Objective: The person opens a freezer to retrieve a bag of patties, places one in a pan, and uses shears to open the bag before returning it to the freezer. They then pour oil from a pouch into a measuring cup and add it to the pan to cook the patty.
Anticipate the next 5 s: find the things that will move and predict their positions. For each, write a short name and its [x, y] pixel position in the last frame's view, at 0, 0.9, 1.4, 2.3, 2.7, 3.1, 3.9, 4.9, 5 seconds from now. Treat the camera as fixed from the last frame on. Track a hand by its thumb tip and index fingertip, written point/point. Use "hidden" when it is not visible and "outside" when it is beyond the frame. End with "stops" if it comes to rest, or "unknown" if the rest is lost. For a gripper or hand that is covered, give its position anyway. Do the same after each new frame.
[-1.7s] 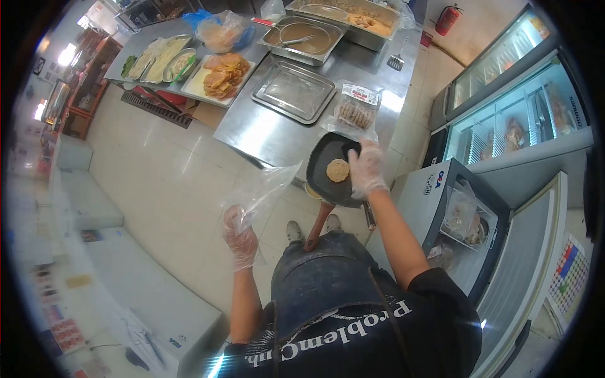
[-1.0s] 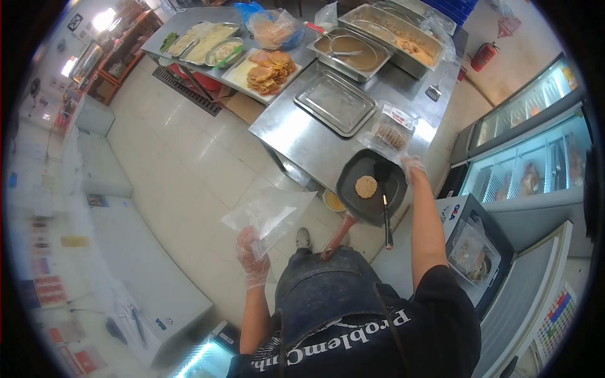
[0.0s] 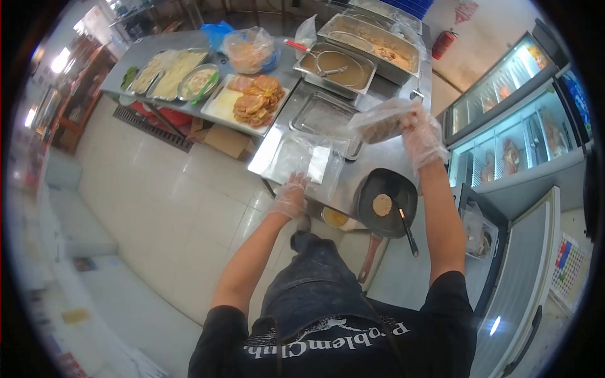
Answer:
empty clear plastic bag: [307, 163] [263, 160] stops
clear bag of patties: [383, 124] [283, 120] [296, 135] [296, 146] [323, 144] [340, 154] [345, 167] [347, 168] [350, 166]
black-handled kitchen shears: [223, 59] [223, 59] [219, 57] [214, 51] [309, 11] [401, 182] [368, 165] [353, 146] [358, 147]
left hand: [301, 198]/[304, 179] [290, 131]/[295, 133] [296, 134]/[299, 139] [307, 140]/[316, 134] [313, 139]/[317, 138] [346, 148]/[342, 144] [355, 155]/[354, 153] [368, 132]/[359, 135] [356, 119]/[348, 130]
right hand: [415, 101]/[412, 108] [295, 76]/[303, 73] [220, 61]/[226, 59] [214, 53]/[219, 55] [297, 20]/[311, 24] [410, 197]/[419, 195] [380, 179]/[389, 175] [356, 174]/[361, 166] [374, 174]/[379, 167]

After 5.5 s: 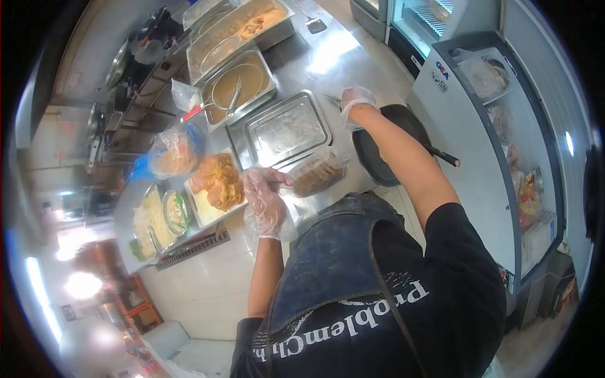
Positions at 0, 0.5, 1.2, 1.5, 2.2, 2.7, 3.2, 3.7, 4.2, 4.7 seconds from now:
clear bag of patties: [315, 174] [307, 178] [291, 191] [299, 181] [296, 184] [305, 177] [311, 175] stops
black-handled kitchen shears: [338, 101] [343, 119] [343, 111] stops
left hand: [254, 172]/[266, 174] [252, 173]/[268, 175] [274, 165]/[281, 172] [294, 181]/[293, 177] [280, 184]/[274, 179] [299, 180]/[287, 177] [304, 183]/[291, 183] stops
right hand: [347, 107]/[349, 103] [354, 115]/[355, 114] [309, 186]/[307, 181] [314, 172]/[307, 171] [309, 173]/[303, 165] [320, 167]/[319, 161] [326, 165]/[329, 162] [329, 166]/[330, 161] [320, 171]/[311, 163] [322, 160]/[321, 154]

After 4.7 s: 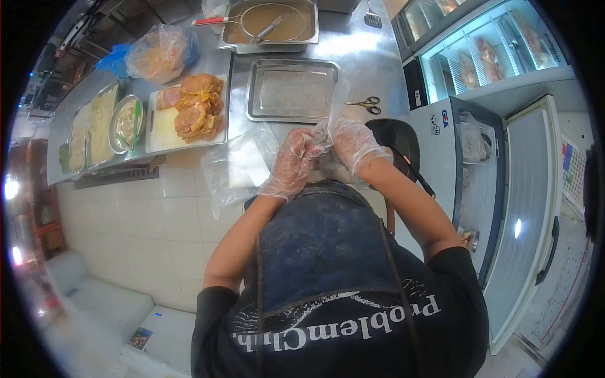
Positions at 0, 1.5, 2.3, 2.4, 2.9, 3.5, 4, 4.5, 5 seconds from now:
round patty: hidden hidden hidden hidden [353, 147] [378, 156] [394, 162] [388, 164] [387, 163]
empty clear plastic bag: [238, 168] [238, 168] [238, 168] [238, 168] [238, 168] [238, 168] [238, 168] [238, 168] [247, 156]
clear bag of patties: [325, 146] [325, 150] [321, 147] [324, 144] [327, 144] [325, 156] [349, 161] [349, 164] [328, 150]
left hand: [319, 149]/[312, 145] [317, 163]/[308, 141] [325, 164]/[317, 141] [327, 167]/[323, 143] [318, 174]/[324, 150] [314, 149]/[319, 140] [320, 152]/[325, 143] [317, 153]/[326, 148] [283, 157]/[272, 128]
right hand: [339, 136]/[338, 130] [326, 158]/[319, 138] [315, 155]/[335, 155] [316, 152]/[337, 154] [316, 149]/[340, 152] [337, 152]/[349, 158] [403, 166]/[402, 168] [394, 178]/[407, 164] [334, 160]/[334, 144]

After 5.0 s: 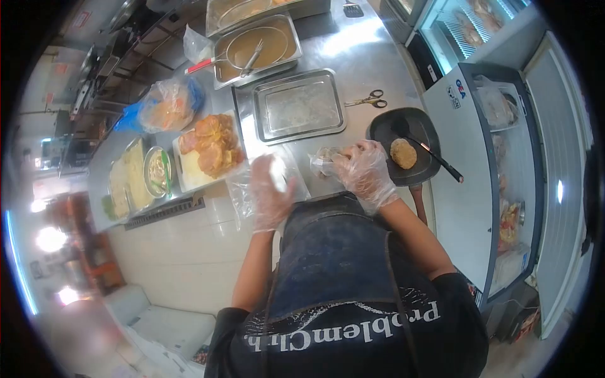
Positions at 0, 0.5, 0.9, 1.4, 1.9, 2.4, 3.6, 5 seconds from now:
empty clear plastic bag: [260, 184] [265, 181] [272, 179] [264, 185] [274, 191] [286, 196] [307, 193] [290, 228]
clear bag of patties: [331, 163] [349, 153] [454, 152] [527, 152] [506, 102] [533, 107] hidden hidden
white chest freezer lid: [558, 184] [558, 184] [558, 184] [558, 184] [558, 184] [558, 184] [549, 194] [506, 167]
left hand: [292, 178]/[273, 156] [255, 201]/[235, 201] [254, 197]/[246, 202] [260, 201]/[258, 206] [289, 207]/[287, 215] [302, 203]/[300, 211] [308, 220]/[308, 218] [316, 258]/[304, 248]
right hand: [339, 170]/[334, 155] [358, 156]/[358, 151] [488, 162]/[487, 155] [539, 146]/[537, 145] [508, 101]/[508, 98] [536, 126]/[538, 121] [491, 199]/[491, 194] [442, 189]/[445, 184]

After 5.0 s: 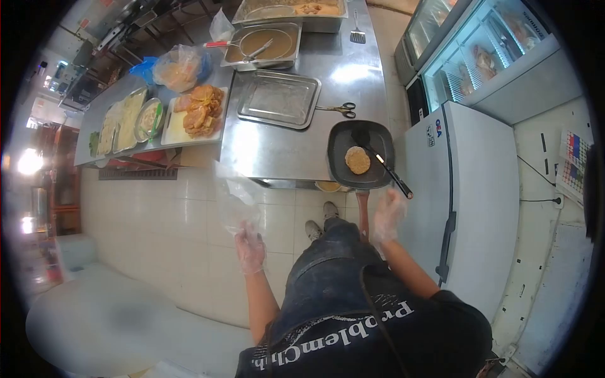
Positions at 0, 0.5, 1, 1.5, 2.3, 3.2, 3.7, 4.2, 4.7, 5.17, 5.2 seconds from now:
black square grill pan with brown handle: [361, 154] [359, 157] [274, 198] [158, 228] [88, 203] [89, 133] [82, 134] stops
black slotted spatula: [382, 161] [382, 161] [294, 196] [160, 225] [88, 200] [89, 135] [82, 138] stops
round patty: [358, 162] [358, 162] [272, 210] [161, 234] [88, 207] [87, 137] [81, 136] stops
empty clear plastic bag: [237, 198] [230, 224] [193, 287] [174, 315] [123, 283] [69, 213] [61, 170] [66, 142] [80, 138] [87, 132] [87, 132]
left hand: [251, 232]/[244, 222] [234, 248]/[234, 237] [198, 309]/[199, 304] [177, 329]/[181, 327] [120, 290]/[123, 288] [65, 219]/[67, 218] [58, 175]/[60, 175] [61, 147]/[63, 147] [75, 136]/[77, 138] [83, 130]/[87, 128] [84, 130]/[88, 128]
right hand: [384, 193]/[389, 191] [359, 201]/[362, 207] [280, 253]/[290, 241] [169, 257]/[180, 248] [87, 218]/[95, 217] [85, 154]/[87, 157] [79, 154]/[80, 158] [68, 157]/[68, 155] [74, 165]/[75, 166] [68, 163]/[70, 165] [68, 162]/[70, 164]

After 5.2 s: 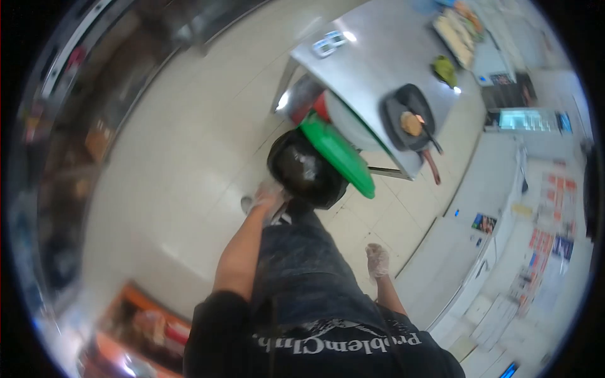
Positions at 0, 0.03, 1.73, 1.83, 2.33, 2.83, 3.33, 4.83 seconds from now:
black square grill pan with brown handle: [408, 118] [408, 118] [359, 88] [317, 70] [106, 63] [60, 83] [60, 85] [64, 86]
black slotted spatula: [422, 121] [422, 121] [369, 98] [327, 77] [103, 57] [60, 76] [60, 79] [78, 47]
round patty: [411, 124] [411, 124] [355, 96] [316, 78] [105, 68] [59, 86] [58, 86] [32, 133]
left hand: [279, 187]/[263, 185] [275, 190]/[260, 185] [131, 154]/[131, 154] [127, 147]/[128, 146] [79, 124]/[84, 124] [51, 106]/[49, 108] [59, 87]/[55, 86] [33, 136]/[35, 131]
right hand: [369, 246]/[371, 244] [369, 245]/[371, 243] [373, 143]/[385, 142] [319, 124]/[326, 125] [111, 79]/[119, 76] [69, 84]/[73, 76] [65, 93]/[69, 86] [67, 95]/[73, 90]

